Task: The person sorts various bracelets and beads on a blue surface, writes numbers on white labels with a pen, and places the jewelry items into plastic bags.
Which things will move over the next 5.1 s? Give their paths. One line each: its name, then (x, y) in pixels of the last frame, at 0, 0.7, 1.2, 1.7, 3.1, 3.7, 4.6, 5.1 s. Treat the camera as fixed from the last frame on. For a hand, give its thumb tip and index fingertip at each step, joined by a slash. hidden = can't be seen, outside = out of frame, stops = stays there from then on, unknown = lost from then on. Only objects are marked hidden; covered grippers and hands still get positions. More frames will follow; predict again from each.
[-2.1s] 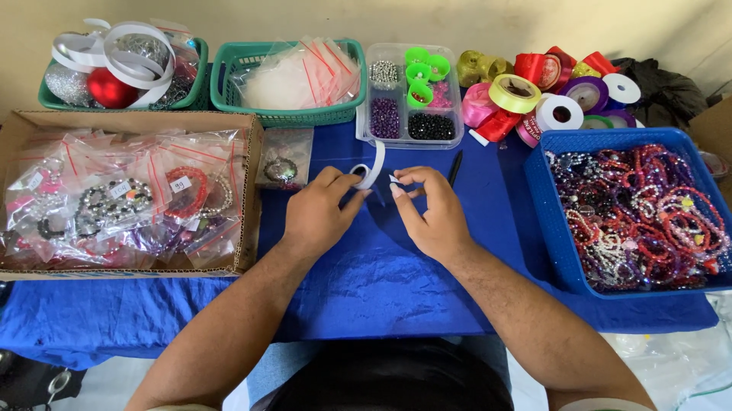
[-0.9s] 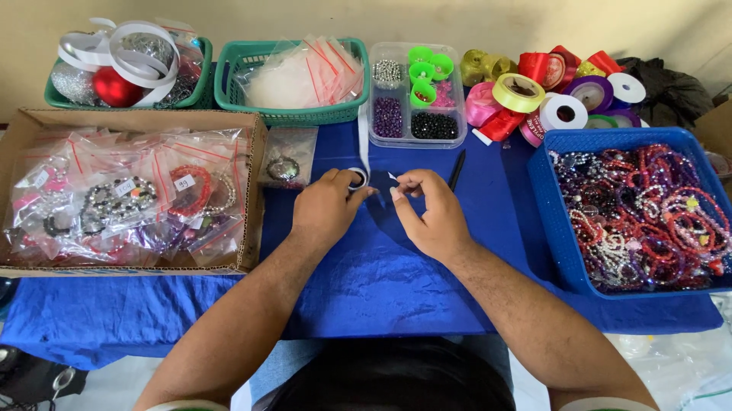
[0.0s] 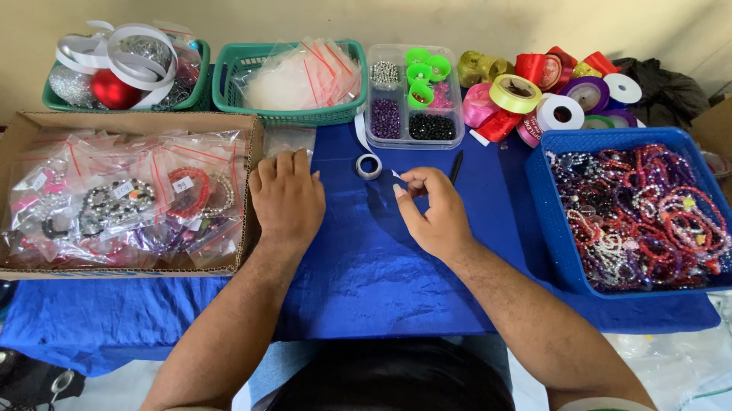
zip bag with black bead bracelet: (288, 146) (363, 181) (364, 177) (405, 183) (399, 188) (388, 197) (388, 205) (389, 207)
zip bag with green-charm bracelet: hidden (375, 238) (377, 237) (385, 238) (309, 160) stops
white label numbered 106: (396, 174) (392, 196) (431, 143) (463, 132) (451, 137) (409, 180) (393, 198) (393, 200)
left hand: (317, 174)/(303, 150) (337, 174)/(351, 166) (350, 178)/(356, 170) (379, 224)/(365, 203) (372, 183)/(364, 165) (373, 197)/(382, 193) (384, 209)/(383, 194) (386, 210)/(383, 191)
right hand: (398, 192)/(406, 179) (402, 200)/(407, 197) (401, 198)/(431, 157) (426, 176)/(463, 141) (424, 180)/(455, 147) (427, 177)/(425, 172) (399, 201)/(405, 196) (397, 201)/(409, 185)

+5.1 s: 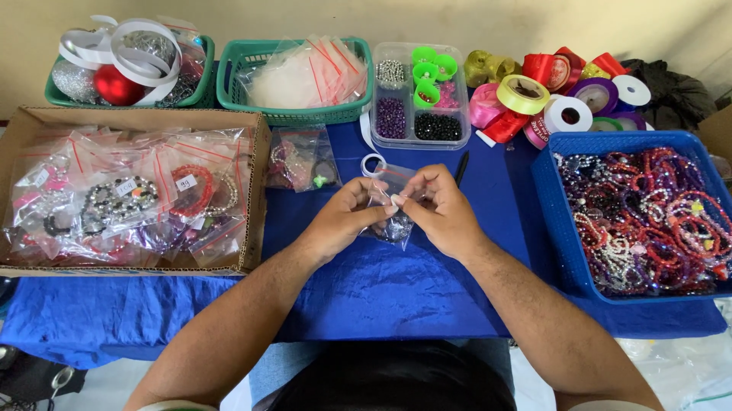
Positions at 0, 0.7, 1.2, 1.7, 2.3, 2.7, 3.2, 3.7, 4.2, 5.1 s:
white label roll: (373, 164) (373, 164) (373, 164) (373, 164) (375, 167) (387, 177) (388, 206) (392, 205) (392, 200) (389, 194)
black pen with white end: (462, 168) (462, 168) (462, 168) (462, 168) (463, 183) (463, 191) (410, 199) (417, 204) (424, 197) (455, 220)
zip bag with black bead bracelet: (392, 208) (387, 203) (167, 152) (155, 168) (139, 190) stops
white label numbered 106: (396, 201) (390, 200) hidden hidden (152, 164) stops
left hand: (389, 210)/(386, 191) (380, 206)/(377, 191) (168, 159)/(148, 127) (183, 161)/(153, 112) (374, 193)/(374, 165) (387, 193)/(381, 181) (387, 221)/(381, 203) (383, 224)/(387, 199) (383, 220)/(386, 193) (379, 208)/(381, 183)
right hand: (400, 202)/(413, 186) (418, 187)/(436, 158) (422, 186)/(439, 155) (415, 192)/(428, 164) (428, 179)/(439, 175) (452, 176)/(477, 156) (403, 229)/(395, 193) (405, 223)/(402, 197) (410, 217)/(404, 191) (429, 208)/(416, 189)

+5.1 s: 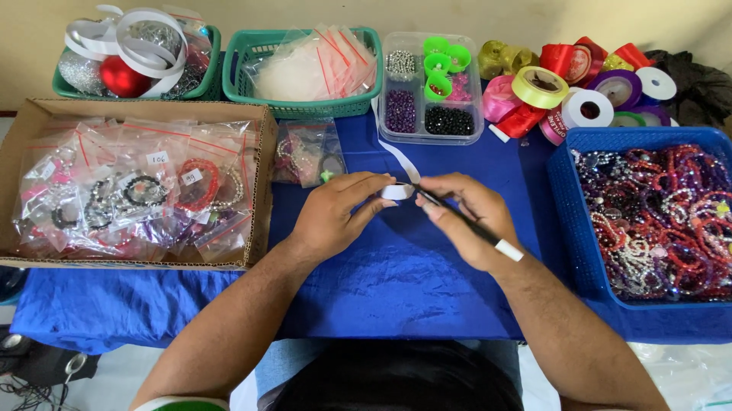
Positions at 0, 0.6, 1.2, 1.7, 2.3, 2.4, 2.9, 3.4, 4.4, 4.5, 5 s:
black pen with white end: (465, 220) (456, 230) (459, 229) (460, 229) (465, 225) (465, 225) (466, 225) (488, 182) (467, 163) stops
right hand: (439, 205)/(425, 186) (414, 214)/(418, 203) (417, 213)/(420, 204) (418, 213)/(421, 205) (422, 211)/(424, 202) (421, 212)/(424, 203) (422, 213)/(425, 205) (473, 159)/(480, 146) (399, 202)/(407, 180) stops

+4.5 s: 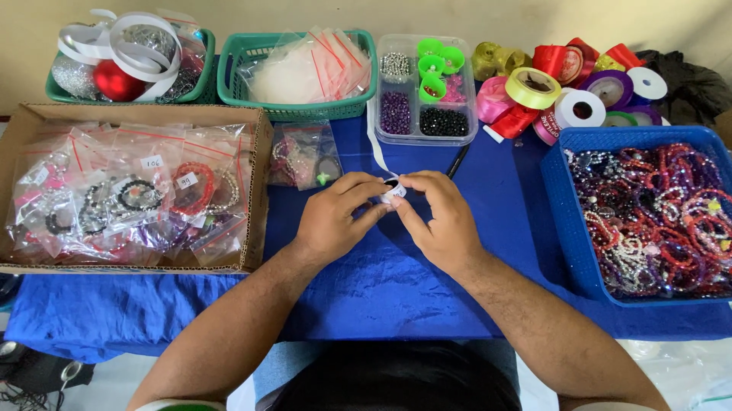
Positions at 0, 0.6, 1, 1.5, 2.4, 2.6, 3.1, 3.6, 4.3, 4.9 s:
white label roll: (392, 192) (389, 191) (385, 183) (377, 182) stops
zip bag with green-charm bracelet: (317, 156) (317, 156) (317, 156) (317, 156) (364, 175) (375, 184) (386, 198) (394, 204) (401, 207) (341, 186)
white label numbered 107: (396, 194) (394, 191) (397, 192) (416, 168) (410, 192) (407, 197) (401, 201) (397, 204) (401, 204) (345, 188)
left hand: (388, 208)/(386, 188) (388, 208)/(386, 184) (384, 200)/(382, 178) (382, 200)/(376, 178) (326, 158)/(349, 160) (356, 173)/(371, 169) (383, 195)/(385, 184) (387, 205)/(386, 181) (389, 207)/(384, 184) (337, 191)/(324, 168)
right hand: (396, 202)/(404, 181) (398, 200)/(405, 186) (402, 201)/(406, 191) (413, 188)/(423, 172) (417, 194)/(422, 188) (414, 199)/(417, 192) (406, 203)/(409, 197) (409, 202)/(431, 165) (414, 205)/(423, 163) (423, 193)/(431, 158)

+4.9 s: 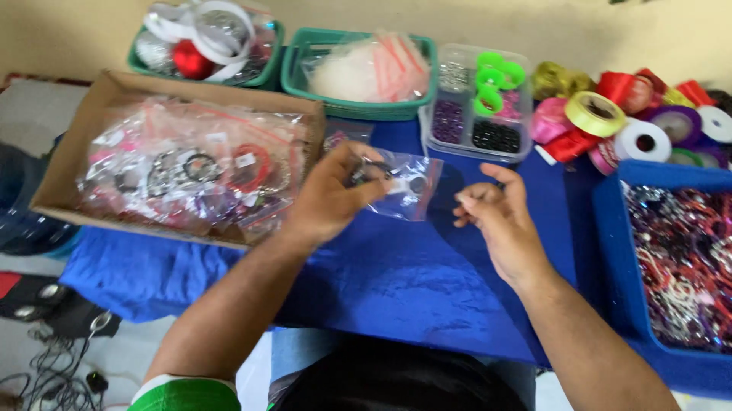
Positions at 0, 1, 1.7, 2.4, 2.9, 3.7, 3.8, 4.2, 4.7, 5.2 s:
white label roll: (417, 184) (417, 184) (431, 208) (439, 204) (438, 204) (433, 197) (435, 199) stops
black pen with white end: hidden (499, 203) (465, 190) (484, 188) (485, 188) (508, 240) (511, 247) (495, 245) stops
zip bag with green-charm bracelet: (395, 183) (248, 177) stops
white label numbered 107: (398, 185) (262, 187) stops
left hand: (387, 188)/(377, 164) (401, 207)/(409, 182) (428, 218)/(424, 203) (428, 217)/(436, 196) stops
right hand: (469, 203)/(482, 170) (487, 181)/(504, 183) (447, 231)/(446, 202) (457, 223)/(461, 200) (459, 220)/(463, 200) (473, 218)/(465, 202) (463, 226)/(459, 210) (453, 227)/(461, 218) stops

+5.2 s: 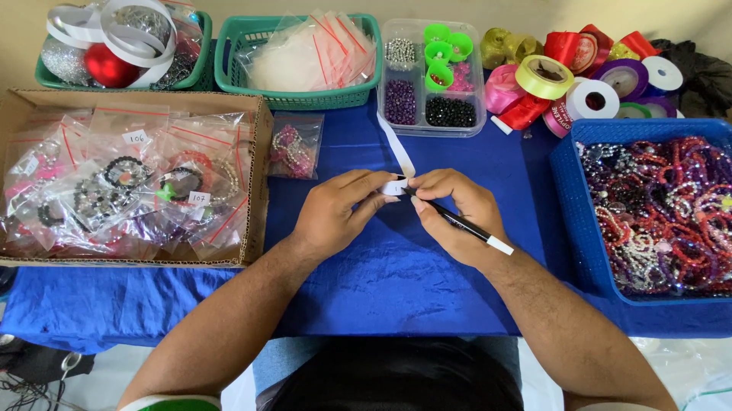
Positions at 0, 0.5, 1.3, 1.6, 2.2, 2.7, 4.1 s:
white label roll: (395, 186) (395, 185) (395, 187) (395, 185) (388, 175) (375, 169) (398, 175)
black pen with white end: (459, 221) (460, 222) (467, 221) (464, 222) (482, 180) stops
white label numbered 108: (397, 188) (397, 188) (398, 188) (397, 188) (391, 178) (380, 169) (408, 172)
left hand: (388, 200)/(392, 175) (387, 199)/(391, 175) (389, 200)/(391, 175) (389, 200)/(391, 175) (384, 195)/(384, 168) (377, 185)/(371, 162) (392, 195)/(389, 174)
right hand: (417, 205)/(424, 195) (417, 205)/(423, 196) (421, 206)/(427, 197) (421, 203)/(426, 196) (479, 172)/(475, 146) (477, 157)/(470, 133) (405, 184)/(414, 170)

